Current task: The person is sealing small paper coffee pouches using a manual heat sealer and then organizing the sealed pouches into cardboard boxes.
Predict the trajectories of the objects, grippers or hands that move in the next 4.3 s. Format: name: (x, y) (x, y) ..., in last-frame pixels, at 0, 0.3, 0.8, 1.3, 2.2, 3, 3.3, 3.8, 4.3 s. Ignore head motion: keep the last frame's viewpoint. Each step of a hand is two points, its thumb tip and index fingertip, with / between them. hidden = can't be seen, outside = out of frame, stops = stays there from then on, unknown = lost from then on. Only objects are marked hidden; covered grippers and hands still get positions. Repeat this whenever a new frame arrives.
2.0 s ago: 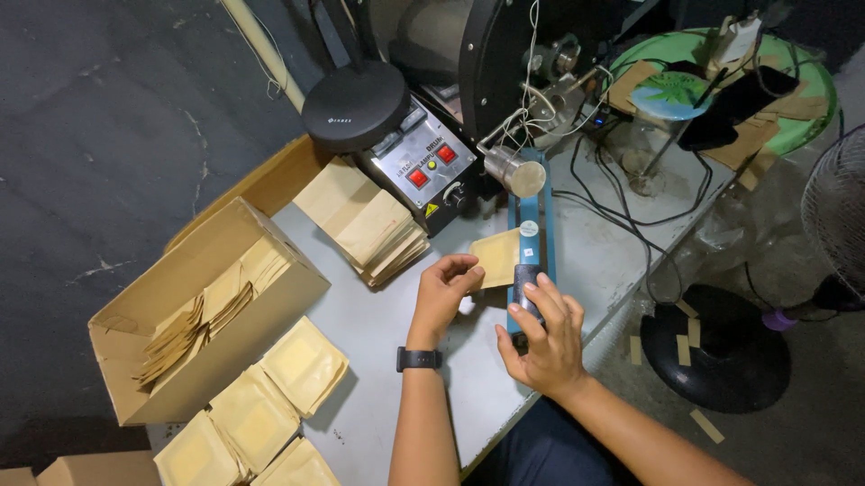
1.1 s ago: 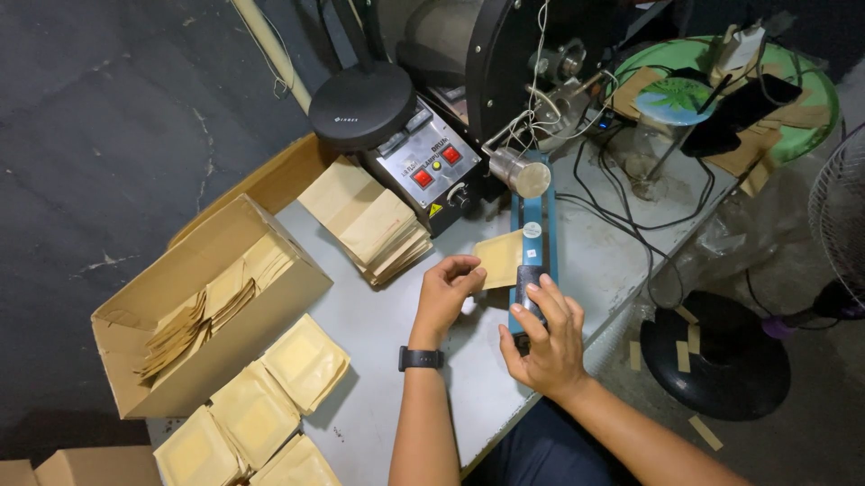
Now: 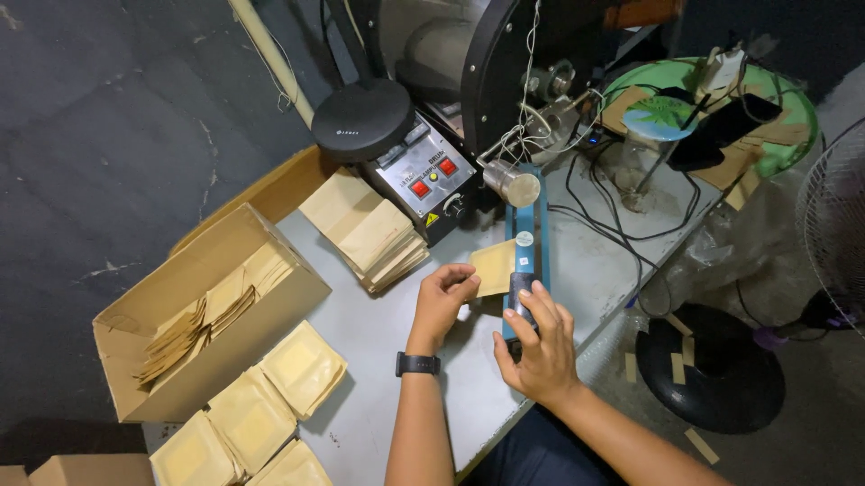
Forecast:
tan paper coffee pouch: (493, 269) (495, 269) (494, 269) (493, 264) (432, 419) (386, 436) (347, 452) (331, 472) (344, 460)
blue heat sealer with black-handled lever: (523, 270) (524, 271) (525, 270) (527, 257) (562, 277) stops
left hand: (476, 279)/(475, 273) (476, 279)/(476, 273) (477, 279)/(475, 273) (476, 274)/(473, 266) (391, 470)/(369, 468) outside outside outside outside
right hand: (498, 331)/(508, 315) (498, 332)/(508, 315) (499, 333)/(508, 314) (497, 335)/(507, 308) (442, 423)/(438, 381) (379, 430)/(376, 422) (327, 457)/(332, 441) (300, 461)/(306, 454) (313, 448)/(321, 443)

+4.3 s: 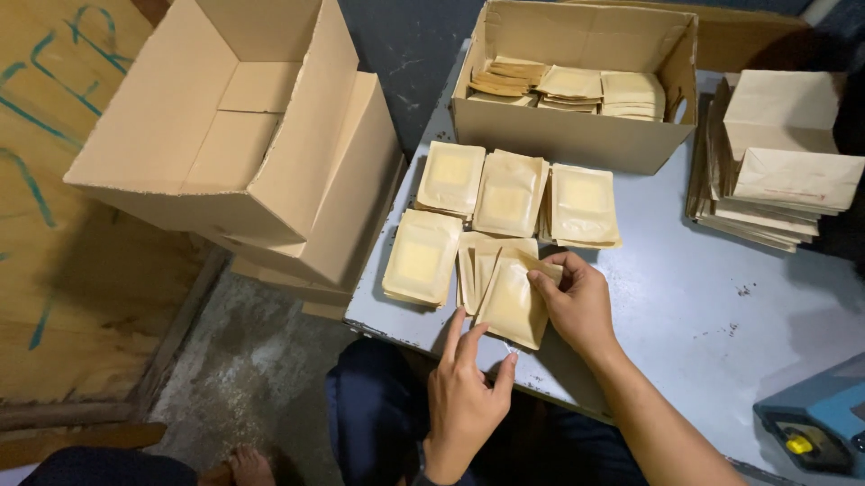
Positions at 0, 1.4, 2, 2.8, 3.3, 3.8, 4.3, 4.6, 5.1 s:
tan paper coffee pouch: (519, 298) (491, 283) (488, 281) (490, 289) stops
tan paper coffee pouch: (570, 82) (570, 82) (570, 82) (570, 82) (570, 82) (570, 82) (588, 83) (590, 85) (578, 46)
left hand: (514, 356)/(489, 327) (478, 336)/(482, 322) (461, 331)/(478, 315) (513, 213)/(512, 204) (555, 86)/(562, 89) (563, 80)/(565, 91) (588, 87)/(580, 89) (595, 88)/(581, 94) (587, 37)/(581, 38)
right hand: (533, 272)/(539, 275) (501, 250)/(508, 251) (501, 254)/(506, 245) (513, 261)/(509, 247) (522, 248)/(522, 237) (531, 247)/(527, 236) stops

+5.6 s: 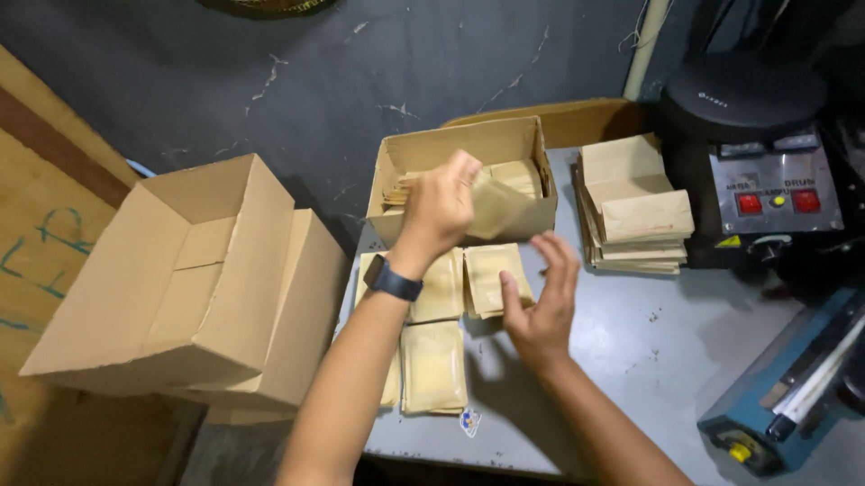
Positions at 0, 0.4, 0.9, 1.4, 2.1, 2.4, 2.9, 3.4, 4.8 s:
tan paper coffee pouch: (496, 208) (565, 334) (686, 367) (733, 340) (745, 333) (748, 333) (747, 336) (747, 339) (755, 347)
blue heat sealer with black-handled lever: (806, 382) (806, 382) (806, 382) (806, 382) (787, 370) (779, 374) (772, 377) (771, 376) (788, 384)
left hand: (475, 168)/(475, 181) (607, 282)/(591, 282) (681, 369)/(668, 336) (741, 329)/(729, 303) (774, 311)/(757, 291) (777, 310)/(759, 291) (770, 312)/(751, 294) (754, 319)/(743, 302) (741, 325)/(737, 314)
right hand: (507, 275)/(533, 241) (575, 336)/(590, 361) (688, 406)/(692, 383) (817, 455)/(857, 450) (788, 414)/(847, 399) (779, 423)/(831, 408) (749, 423)/(802, 413) (732, 419)/(786, 417) (732, 423)/(783, 421)

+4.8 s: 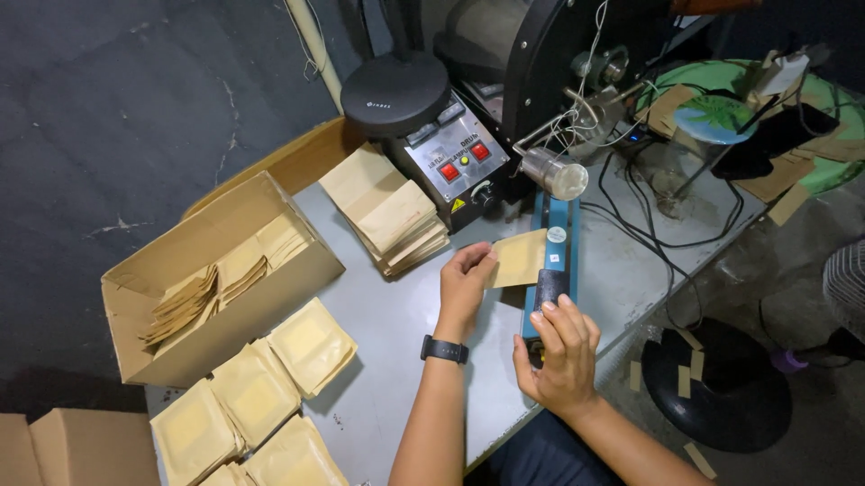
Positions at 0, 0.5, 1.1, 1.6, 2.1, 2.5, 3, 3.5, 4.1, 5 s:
tan paper coffee pouch: (518, 259) (520, 259) (519, 260) (519, 260) (519, 260) (516, 260) (500, 259) (510, 257) (514, 251) (515, 248)
left hand: (493, 255)/(490, 246) (495, 257)/(492, 247) (496, 257)/(492, 248) (497, 258)/(493, 248) (497, 259)/(493, 249) (500, 267)/(485, 244) (484, 266)/(484, 258) (493, 280)/(502, 264) (517, 271)/(507, 252) (517, 268)/(506, 248)
right hand: (519, 336)/(535, 317) (518, 335)/(536, 317) (519, 335)/(535, 318) (521, 336)/(535, 318) (520, 337)/(535, 317) (518, 339)/(535, 312) (523, 305)/(538, 279) (513, 329)/(527, 298) stops

